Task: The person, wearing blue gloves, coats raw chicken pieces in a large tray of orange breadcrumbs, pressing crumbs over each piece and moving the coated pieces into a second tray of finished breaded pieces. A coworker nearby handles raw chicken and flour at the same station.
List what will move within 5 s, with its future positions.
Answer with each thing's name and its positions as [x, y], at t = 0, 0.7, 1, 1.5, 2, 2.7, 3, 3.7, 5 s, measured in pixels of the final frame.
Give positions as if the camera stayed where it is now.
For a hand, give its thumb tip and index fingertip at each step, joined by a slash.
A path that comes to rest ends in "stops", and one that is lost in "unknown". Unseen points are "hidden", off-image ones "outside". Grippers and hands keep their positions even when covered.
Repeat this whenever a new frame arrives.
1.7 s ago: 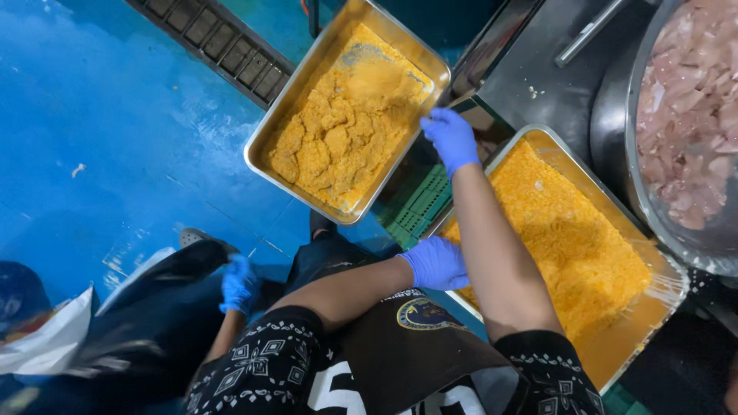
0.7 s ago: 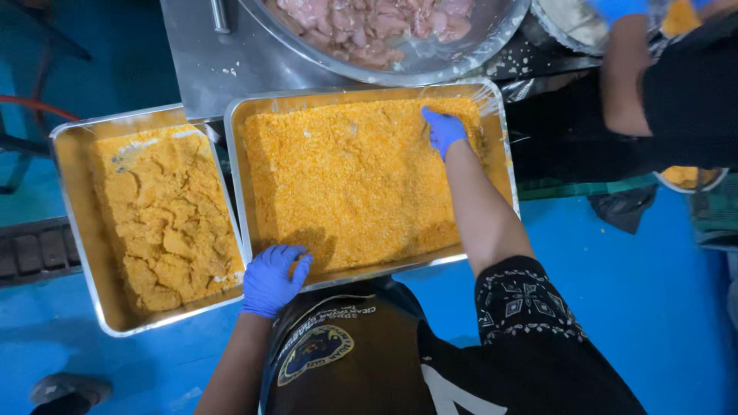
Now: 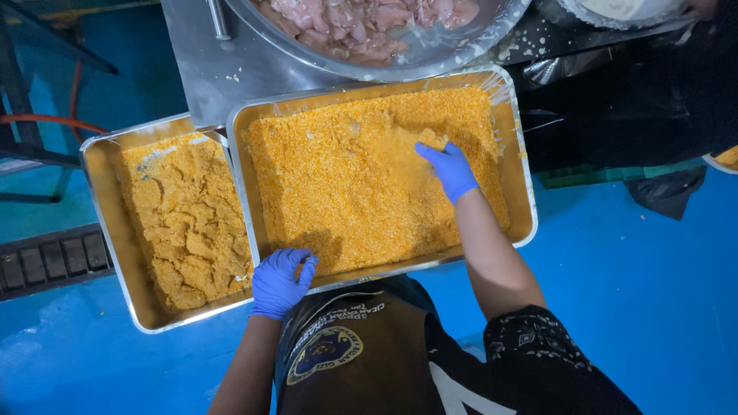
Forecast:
breaded chicken piece: [424, 142] [393, 176] [393, 176] hidden hidden [393, 171] [402, 163] [407, 198] [397, 177]
right hand: [419, 146]/[420, 140] [407, 214]/[428, 178] [411, 208]/[416, 195] [366, 184]/[400, 147] [350, 212]/[378, 166] [391, 183]/[400, 161] [402, 168]/[409, 155] [412, 204]/[413, 189] [386, 186]/[407, 171]

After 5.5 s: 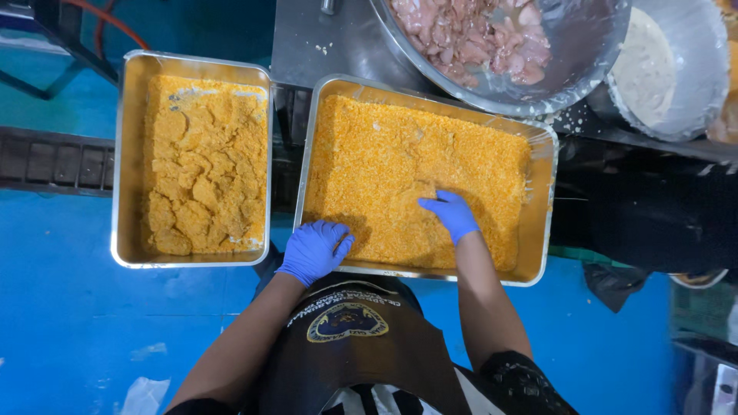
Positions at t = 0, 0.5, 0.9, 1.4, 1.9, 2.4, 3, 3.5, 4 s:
breaded chicken piece: [423, 193] [459, 194] [305, 149] [128, 131] hidden hidden hidden hidden hidden
breaded chicken piece: hidden hidden hidden hidden hidden [440, 141] [455, 168] [410, 209] [426, 220]
right hand: [417, 198]/[422, 191] [457, 196]/[471, 195] [323, 143]/[333, 140] [240, 124]/[243, 118] [471, 161]/[464, 163] [430, 132]/[435, 136] [459, 166]/[457, 157] [407, 247]/[437, 224] [432, 219]/[441, 205]

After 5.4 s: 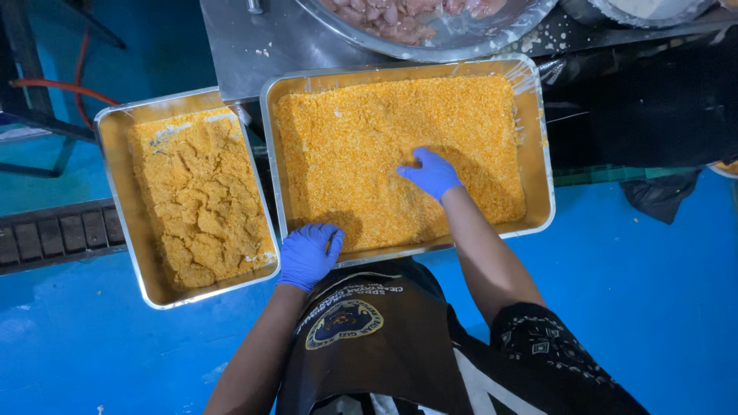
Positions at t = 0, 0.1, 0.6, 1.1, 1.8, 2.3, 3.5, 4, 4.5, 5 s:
breaded chicken piece: [408, 164] [405, 169] [426, 167] [405, 188] [408, 177] [409, 169] [393, 143] [152, 139] hidden hidden
right hand: [400, 172]/[415, 156] [390, 183]/[408, 161] [416, 181]/[423, 164] [416, 220]/[433, 188] [365, 205]/[397, 164] [399, 174]/[418, 157] [391, 139]/[397, 118] [188, 115]/[195, 102] [412, 133]/[411, 129] [389, 101]/[382, 114]

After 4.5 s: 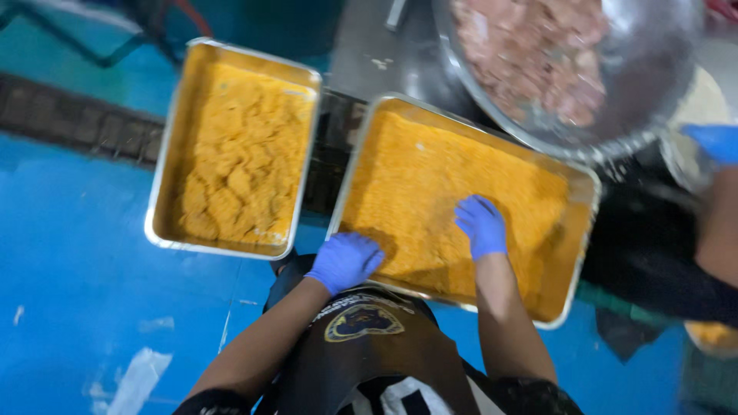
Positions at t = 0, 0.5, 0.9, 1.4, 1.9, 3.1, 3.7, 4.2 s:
breaded chicken piece: hidden [445, 189] [438, 180] [488, 204] [446, 219] [458, 225] [460, 222] [452, 204]
right hand: [468, 195]/[466, 190] [463, 160]/[447, 166] [426, 180]/[438, 172] [482, 210]/[491, 199] [441, 258]/[457, 249] [453, 219]/[465, 217] [467, 218]/[478, 211] [451, 203]/[456, 194]

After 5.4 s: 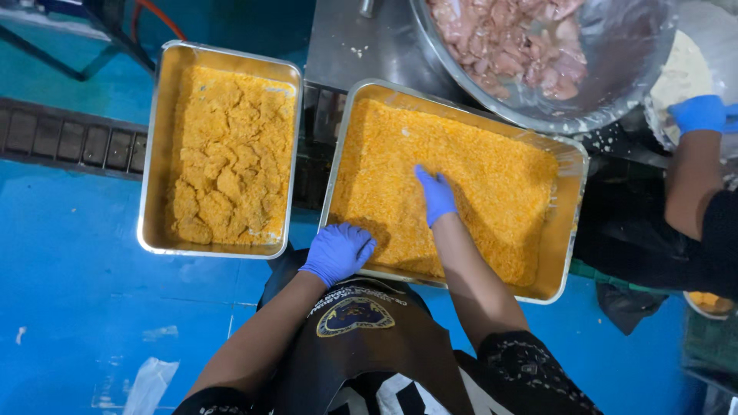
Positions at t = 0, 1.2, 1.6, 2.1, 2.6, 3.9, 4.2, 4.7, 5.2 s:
breaded chicken piece: hidden [441, 132] [448, 164] [446, 215] [446, 215] [453, 206] [453, 204] [472, 206] [363, 133]
right hand: [414, 158]/[424, 160] [427, 111]/[405, 112] [451, 164]/[447, 155] [436, 253]/[471, 227] [442, 214]/[469, 193] [443, 196]/[449, 197] [441, 210]/[440, 199] [479, 206]/[481, 199] [385, 127]/[384, 116]

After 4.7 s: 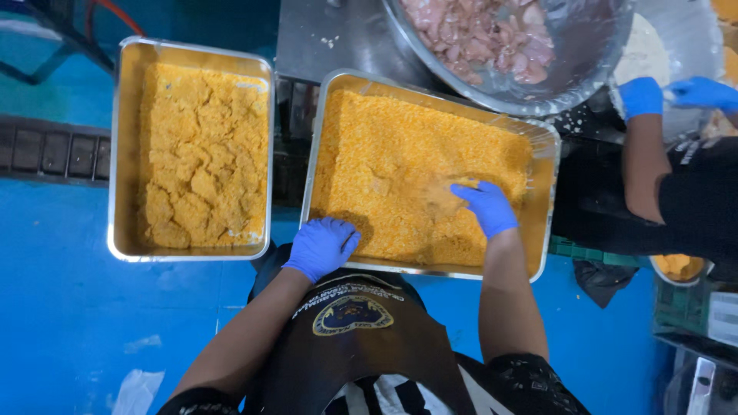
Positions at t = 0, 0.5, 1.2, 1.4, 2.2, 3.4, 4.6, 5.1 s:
breaded chicken piece: [451, 190] [339, 122] hidden hidden hidden hidden hidden hidden
breaded chicken piece: [378, 184] [378, 184] [378, 184] [378, 184] [385, 180] [411, 176] hidden [416, 170]
right hand: [458, 190]/[459, 184] [361, 115]/[360, 105] [417, 185]/[434, 174] [409, 199]/[428, 187] [370, 199]/[382, 175] [377, 223]/[382, 198] [357, 198]/[384, 160] [403, 182]/[411, 154]

